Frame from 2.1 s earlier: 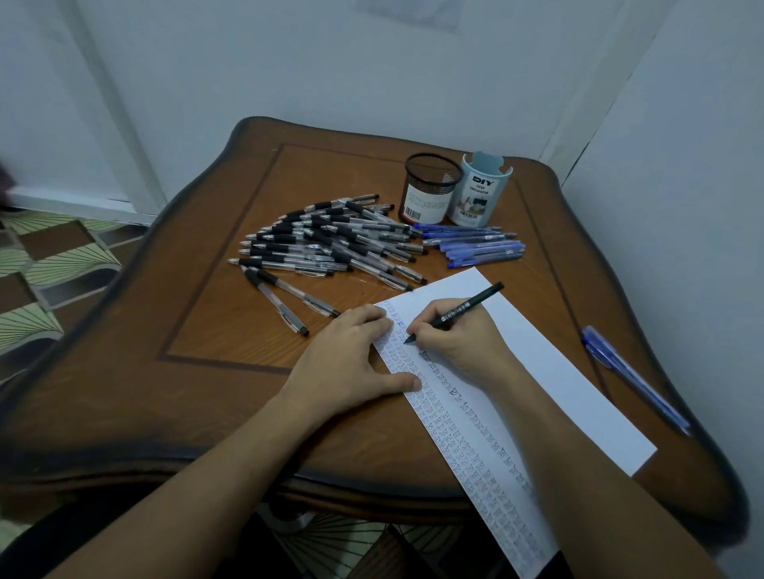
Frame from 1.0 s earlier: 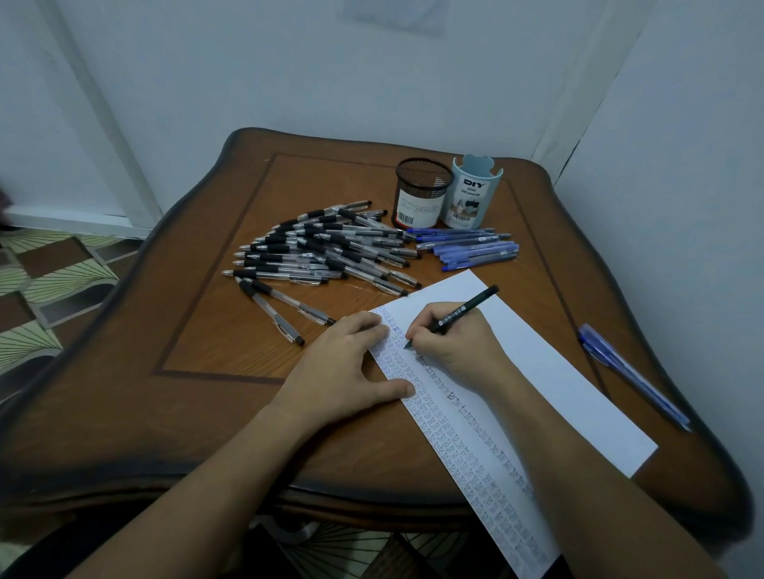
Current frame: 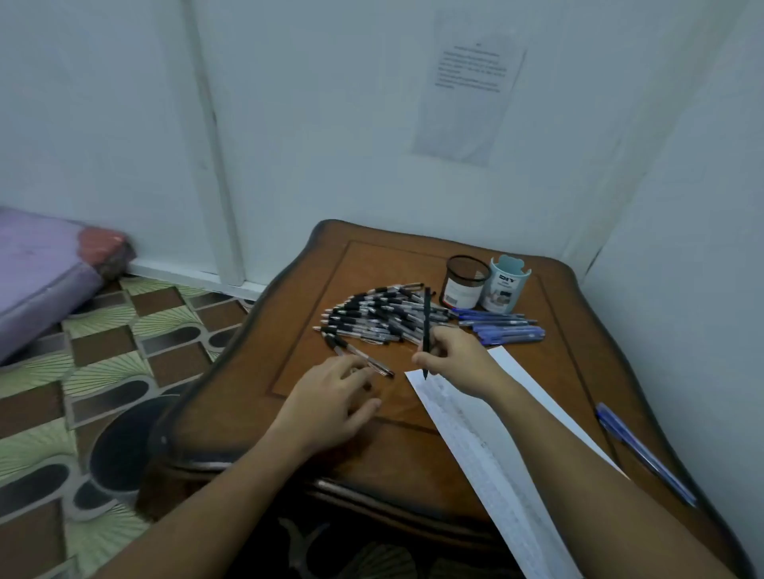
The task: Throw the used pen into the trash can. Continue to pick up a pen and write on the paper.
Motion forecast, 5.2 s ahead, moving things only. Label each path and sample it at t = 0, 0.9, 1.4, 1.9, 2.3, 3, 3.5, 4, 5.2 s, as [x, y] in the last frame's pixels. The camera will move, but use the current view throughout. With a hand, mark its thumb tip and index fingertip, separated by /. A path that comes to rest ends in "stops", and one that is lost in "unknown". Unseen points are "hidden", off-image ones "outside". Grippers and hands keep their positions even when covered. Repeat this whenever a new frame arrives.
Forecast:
blue retractable pen: hidden hidden hidden hidden [516, 338] [518, 347] [499, 360] [482, 369] [484, 368]
left hand: [378, 405]/[368, 385] [93, 405]/[69, 364] [279, 354]/[265, 316] [448, 403]/[435, 362] [450, 410]/[434, 371] [457, 431]/[434, 368] stops
right hand: [411, 354]/[425, 359] [126, 373]/[139, 350] [319, 326]/[317, 321] [508, 349]/[486, 337] [499, 344]/[494, 345] [498, 339]/[498, 324] [472, 348]/[466, 362] [447, 384]/[465, 388] [446, 383]/[466, 387]

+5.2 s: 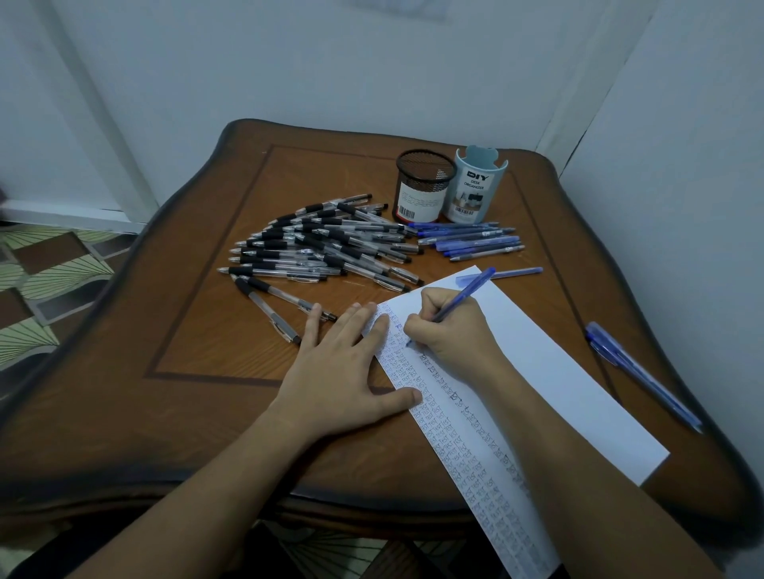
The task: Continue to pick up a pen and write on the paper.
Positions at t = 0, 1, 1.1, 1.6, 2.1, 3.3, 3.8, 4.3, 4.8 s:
blue retractable pen: [454, 304] [477, 294] [487, 285] [464, 306] [486, 305] hidden [651, 367] stops
blue stick pen: [505, 275] [505, 275] [505, 275] [505, 275] [505, 275] [505, 275] [493, 271] [518, 315] [467, 288]
translucent blue pen cap: [467, 281] [467, 281] [467, 281] [467, 281] [467, 281] [467, 281] [471, 267] [488, 310] [489, 311]
right hand: [406, 324]/[430, 330] [425, 300]/[441, 311] [438, 278]/[443, 301] [456, 276]/[441, 275] [471, 273]/[459, 270] [577, 297]/[566, 285] [482, 274]/[479, 272] [513, 301]/[507, 270] [445, 298]/[439, 297]

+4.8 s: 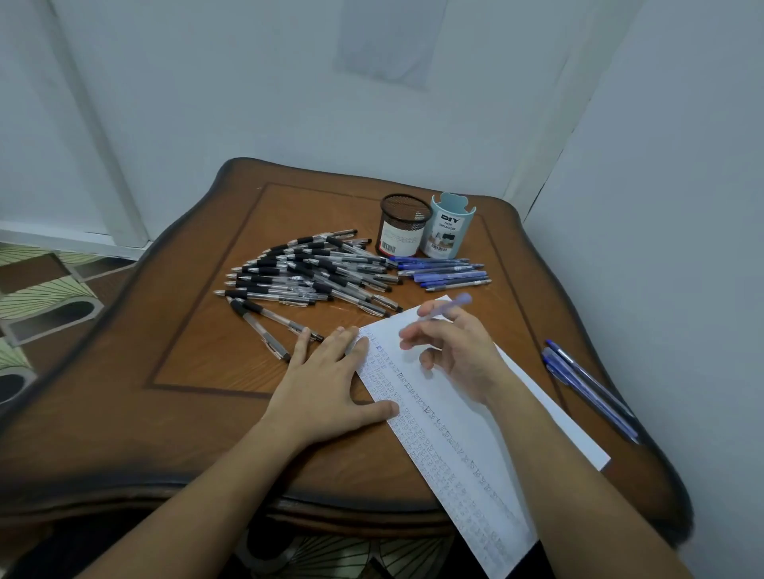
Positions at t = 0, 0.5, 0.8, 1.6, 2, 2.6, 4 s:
blue stick pen: [438, 312] [429, 331] [428, 336] [430, 336] [429, 337] [430, 336] [445, 353]
translucent blue pen cap: [458, 334] [459, 334] [459, 334] [459, 334] [459, 334] [459, 334] [388, 352]
left hand: [398, 403]/[369, 330] [397, 404]/[370, 330] [397, 404]/[369, 330] [398, 405]/[371, 331] [398, 404]/[370, 330] [398, 405]/[371, 331] [383, 363]/[374, 322]
right hand: [420, 321]/[415, 320] [391, 343]/[386, 349] [390, 348]/[406, 355] [392, 350]/[410, 356] [392, 351]/[410, 356] [393, 350]/[411, 356] [396, 361]/[406, 343]

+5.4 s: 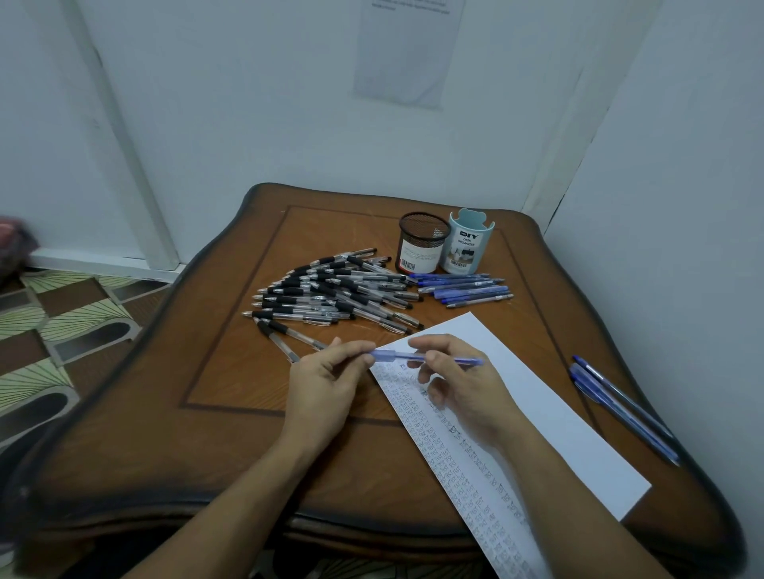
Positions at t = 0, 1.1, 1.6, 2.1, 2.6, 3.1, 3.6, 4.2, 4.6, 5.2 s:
blue stick pen: [432, 358] [626, 403] hidden hidden hidden hidden hidden hidden hidden hidden
translucent blue pen cap: [384, 356] [587, 368] hidden hidden hidden hidden hidden hidden hidden hidden
white and silver pen: [481, 301] [481, 301] [479, 296] [478, 291] [486, 318] [449, 340] [448, 352] [449, 352] [450, 352] [459, 345]
left hand: [368, 357]/[378, 344] [431, 426]/[416, 380] [428, 424]/[408, 360] [428, 424]/[408, 360] [429, 423]/[406, 357] [430, 422]/[396, 351] stops
right hand: [423, 350]/[406, 343] [644, 390]/[620, 380] [485, 313]/[464, 303] [479, 288]/[477, 290] [471, 317]/[452, 330] [421, 349]/[426, 361] [422, 364]/[430, 375] [423, 361]/[430, 374] [423, 360]/[430, 373] [432, 348]/[434, 361]

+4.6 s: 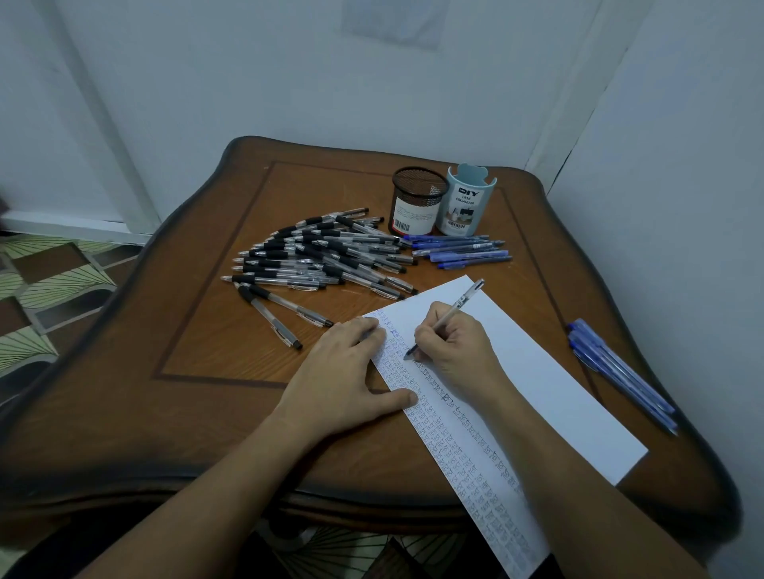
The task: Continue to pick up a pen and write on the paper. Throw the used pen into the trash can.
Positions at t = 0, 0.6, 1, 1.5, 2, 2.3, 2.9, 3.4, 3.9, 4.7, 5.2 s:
white and silver pen: [445, 319] [455, 311] [453, 279] [217, 284] outside hidden hidden hidden hidden hidden hidden
blue retractable pen: [475, 263] [475, 263] [475, 263] [475, 263] [475, 263] [475, 263] [475, 263] [475, 263] [481, 265] [526, 314] [470, 334]
left hand: [417, 395]/[388, 321] [416, 394]/[389, 319] [419, 385]/[388, 319] [198, 352]/[172, 299] outside outside [326, 311]/[310, 263] [406, 358]/[391, 314] [412, 360]/[392, 312] [427, 387]/[396, 309] [426, 388]/[398, 309]
right hand: [417, 327]/[424, 341] [426, 314]/[428, 328] [435, 292]/[420, 296] [262, 306]/[271, 319] outside outside [410, 259]/[396, 258] [466, 272]/[449, 257] [464, 268]/[457, 265] [524, 252]/[470, 275] [395, 305]/[407, 321]

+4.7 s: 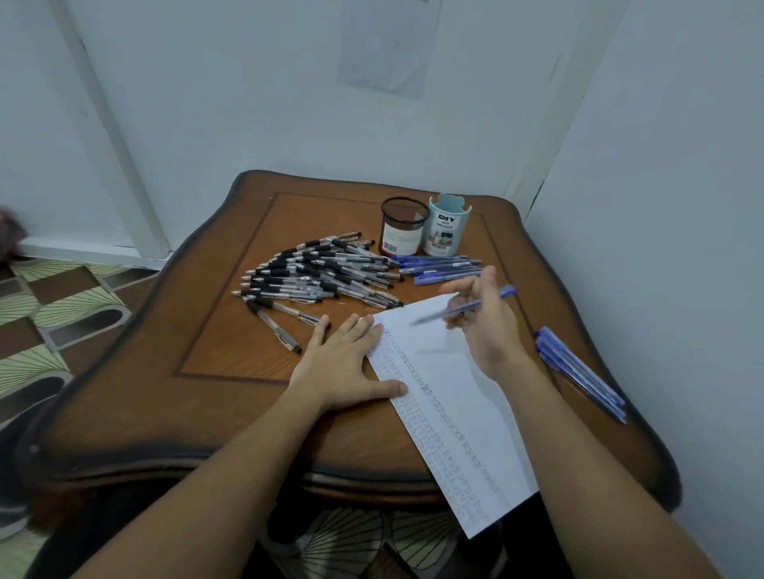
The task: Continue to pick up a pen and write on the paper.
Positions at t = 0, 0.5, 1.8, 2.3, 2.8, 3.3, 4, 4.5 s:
blue retractable pen: [466, 307] [428, 324] [430, 320] [430, 321] [432, 321] [440, 313] [464, 323] [585, 355]
left hand: [408, 383]/[383, 319] [407, 384]/[385, 319] [381, 359]/[376, 315] stops
right hand: [485, 267]/[443, 287] [381, 313]/[391, 327] [395, 336]/[414, 341] [394, 336]/[413, 339] [397, 336]/[417, 340] [433, 280]/[416, 295] [454, 298]/[443, 304] [574, 345]/[571, 340]

